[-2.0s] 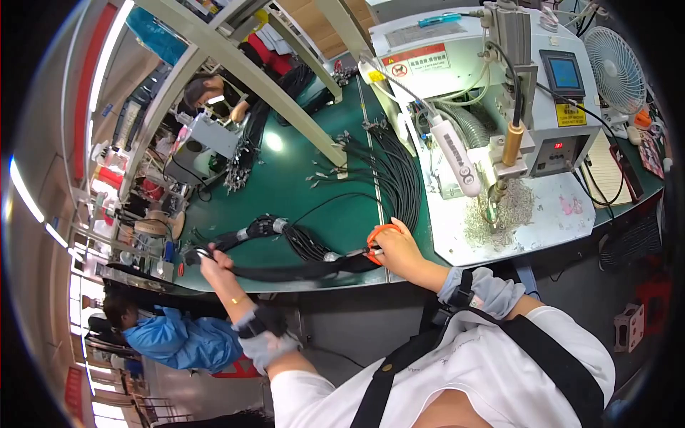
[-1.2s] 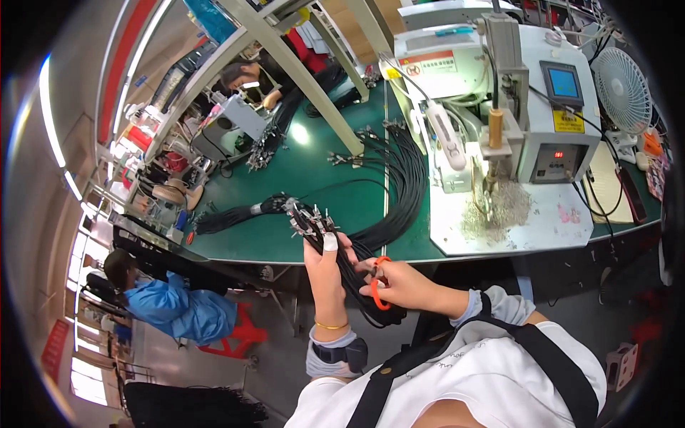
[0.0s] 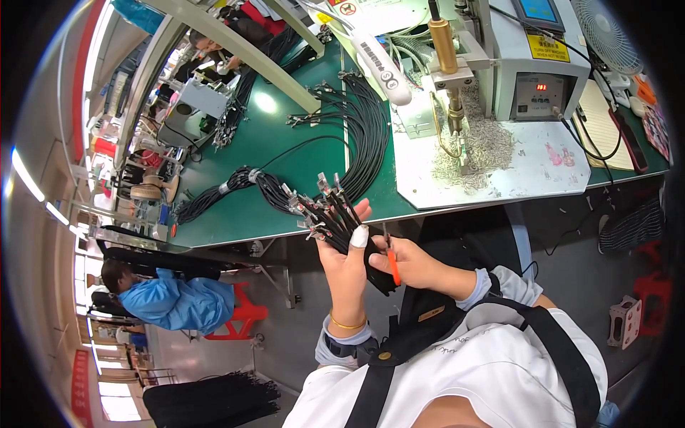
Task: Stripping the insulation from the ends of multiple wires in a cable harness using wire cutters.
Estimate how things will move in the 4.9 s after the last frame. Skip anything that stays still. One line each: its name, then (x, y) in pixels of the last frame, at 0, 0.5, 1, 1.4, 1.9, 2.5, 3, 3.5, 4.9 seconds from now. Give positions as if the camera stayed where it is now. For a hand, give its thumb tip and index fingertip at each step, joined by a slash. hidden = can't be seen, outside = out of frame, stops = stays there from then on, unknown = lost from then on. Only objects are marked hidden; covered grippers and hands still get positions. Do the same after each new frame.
orange-handled wire cutters: (392, 259) (399, 253) (399, 250) (399, 250) (400, 250) (401, 233) (411, 239) (400, 245) (411, 255)
black cable bundle with metal connectors: (345, 230) (355, 229) (358, 220) (359, 221) (358, 224) (360, 213) (368, 207) (362, 212) (357, 225)
left hand: (360, 227)/(341, 205) outside/(160, 426) outside/(127, 398) outside/(146, 427) (142, 423)/(127, 422) outside/(515, 427) (528, 399)/(553, 411) (360, 245)/(363, 233) (380, 224)/(385, 205)
right hand: (367, 259)/(370, 261) (376, 239)/(372, 254) (377, 239)/(373, 255) (376, 239)/(373, 256) (378, 241)/(374, 256) (382, 228)/(376, 240) (389, 232)/(384, 245) (379, 236)/(376, 248) (384, 254)/(393, 262)

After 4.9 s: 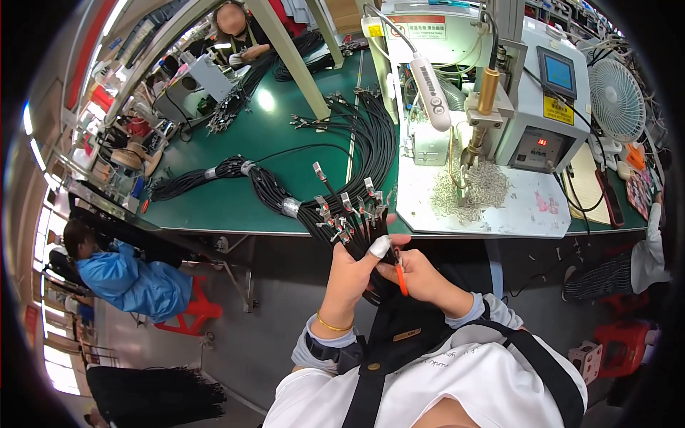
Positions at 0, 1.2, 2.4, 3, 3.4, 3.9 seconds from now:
orange-handled wire cutters: (400, 273) (457, 261) (459, 260) (466, 235) (457, 259) (462, 267)
black cable bundle with metal connectors: (355, 235) (351, 240) (380, 264) (406, 237) (399, 248) (403, 242)
left hand: (383, 237)/(389, 220) (382, 255)/(386, 239) (423, 266)/(422, 255) (431, 245)/(430, 233) (423, 254)/(421, 237) (431, 250)/(429, 239)
right hand: (375, 268)/(381, 278) (427, 262)/(420, 249) (442, 263)/(444, 240) (447, 234)/(442, 232) (445, 249)/(446, 235) (451, 252)/(454, 247)

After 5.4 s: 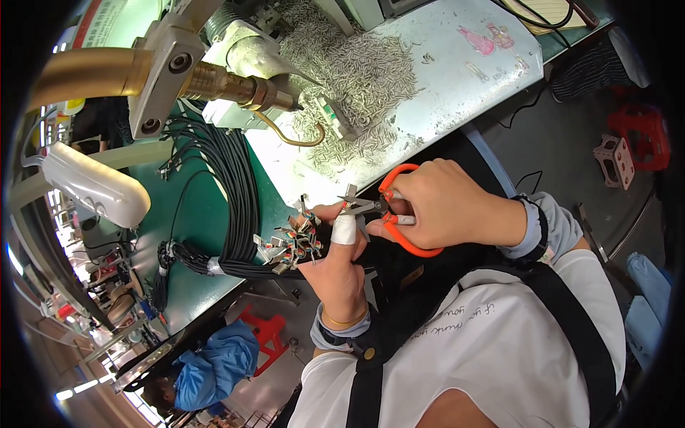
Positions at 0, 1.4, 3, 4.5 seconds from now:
orange-handled wire cutters: (394, 210) (346, 104) (397, 199) (398, 190)
black cable bundle with metal connectors: (300, 246) (322, 198) (319, 241) (286, 195)
left hand: (349, 217)/(333, 207) (310, 143)/(314, 133) (348, 215)/(338, 198) (323, 180)/(319, 173)
right hand: (382, 230)/(412, 207) (341, 116)/(345, 117) (372, 197)/(359, 189) (372, 205)/(391, 205)

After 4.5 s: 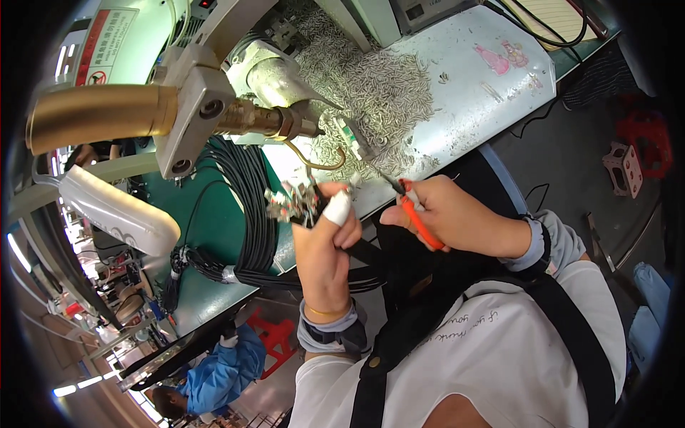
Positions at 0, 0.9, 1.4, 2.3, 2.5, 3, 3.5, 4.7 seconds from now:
orange-handled wire cutters: (413, 209) (363, 123) (390, 145) (420, 218) (411, 202) (408, 205) (409, 220) (364, 119)
black cable bundle with metal connectors: (305, 212) (341, 212) (308, 210) (326, 255) (334, 255) (335, 249) (318, 256) (340, 209)
left hand: (341, 199)/(338, 191) (326, 159)/(331, 150) (334, 183)/(334, 171) (363, 223)/(350, 223) (367, 226)/(358, 225) (367, 222)/(354, 213) (353, 226)/(340, 220) (329, 154)/(328, 147)
right hand: (388, 223)/(406, 223) (361, 136)/(364, 134) (370, 156)/(381, 147) (388, 212)/(376, 205) (399, 209)/(386, 199) (381, 211)/(380, 200) (394, 232)/(412, 209) (349, 130)/(373, 133)

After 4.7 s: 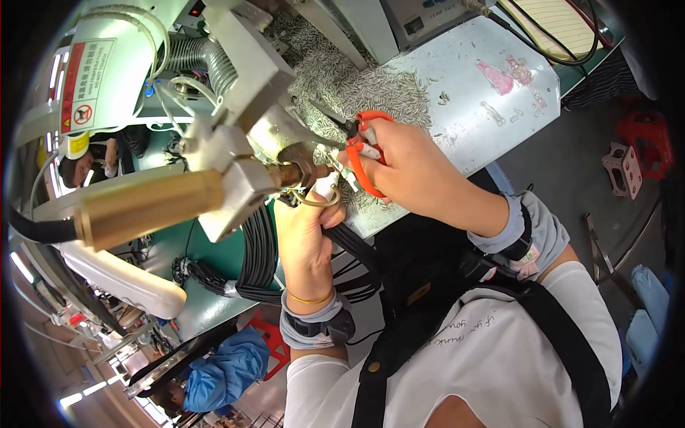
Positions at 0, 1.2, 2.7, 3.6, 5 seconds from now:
orange-handled wire cutters: (361, 144) (408, 229) (407, 246) (393, 242) (355, 141)
black cable bundle with metal connectors: (337, 235) (328, 270) (310, 278) (306, 259) (337, 235)
left hand: (325, 181)/(324, 171) (365, 260)/(358, 237) (352, 258)/(342, 249) (349, 242)/(339, 231) (323, 183)/(320, 168)
right hand: (345, 157)/(370, 158) (382, 240)/(387, 228) (384, 263)/(405, 243) (380, 259)/(413, 249) (355, 161)/(355, 157)

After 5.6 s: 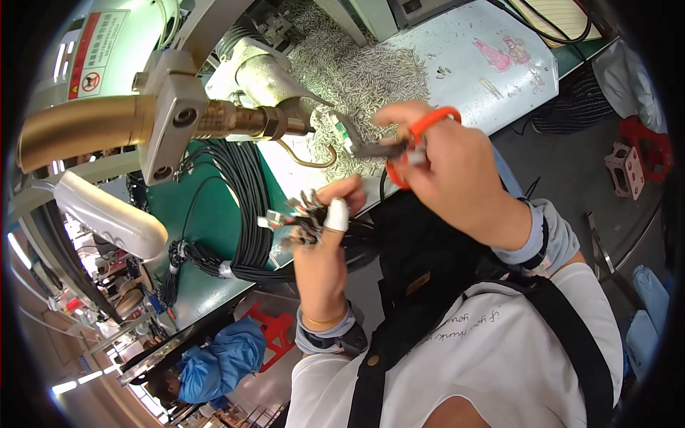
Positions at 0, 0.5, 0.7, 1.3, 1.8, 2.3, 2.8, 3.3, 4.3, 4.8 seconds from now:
orange-handled wire cutters: (407, 148) (410, 219) (422, 234) (416, 198) (405, 222) (413, 210) (360, 115) (357, 117) (398, 199) (414, 202)
black cable bundle with metal connectors: (307, 225) (312, 249) (312, 266) (323, 255) (307, 258) (299, 214) (333, 208) (334, 209) (340, 273) (299, 268)
left hand: (352, 204)/(347, 184) (353, 232)/(345, 221) (357, 233)/(346, 225) (361, 227)/(344, 218) (352, 230)/(341, 222) (335, 201)/(329, 192) (322, 151)/(318, 144) (320, 154)/(321, 146) (352, 228)/(348, 222) (340, 229)/(328, 225)
right hand: (386, 162)/(385, 143) (380, 210)/(374, 201) (380, 221)/(378, 211) (374, 216)/(378, 210) (388, 234)/(414, 223) (391, 219)/(408, 225) (357, 133)/(358, 132) (354, 130)/(351, 131) (363, 212)/(375, 214) (374, 204)/(372, 193)

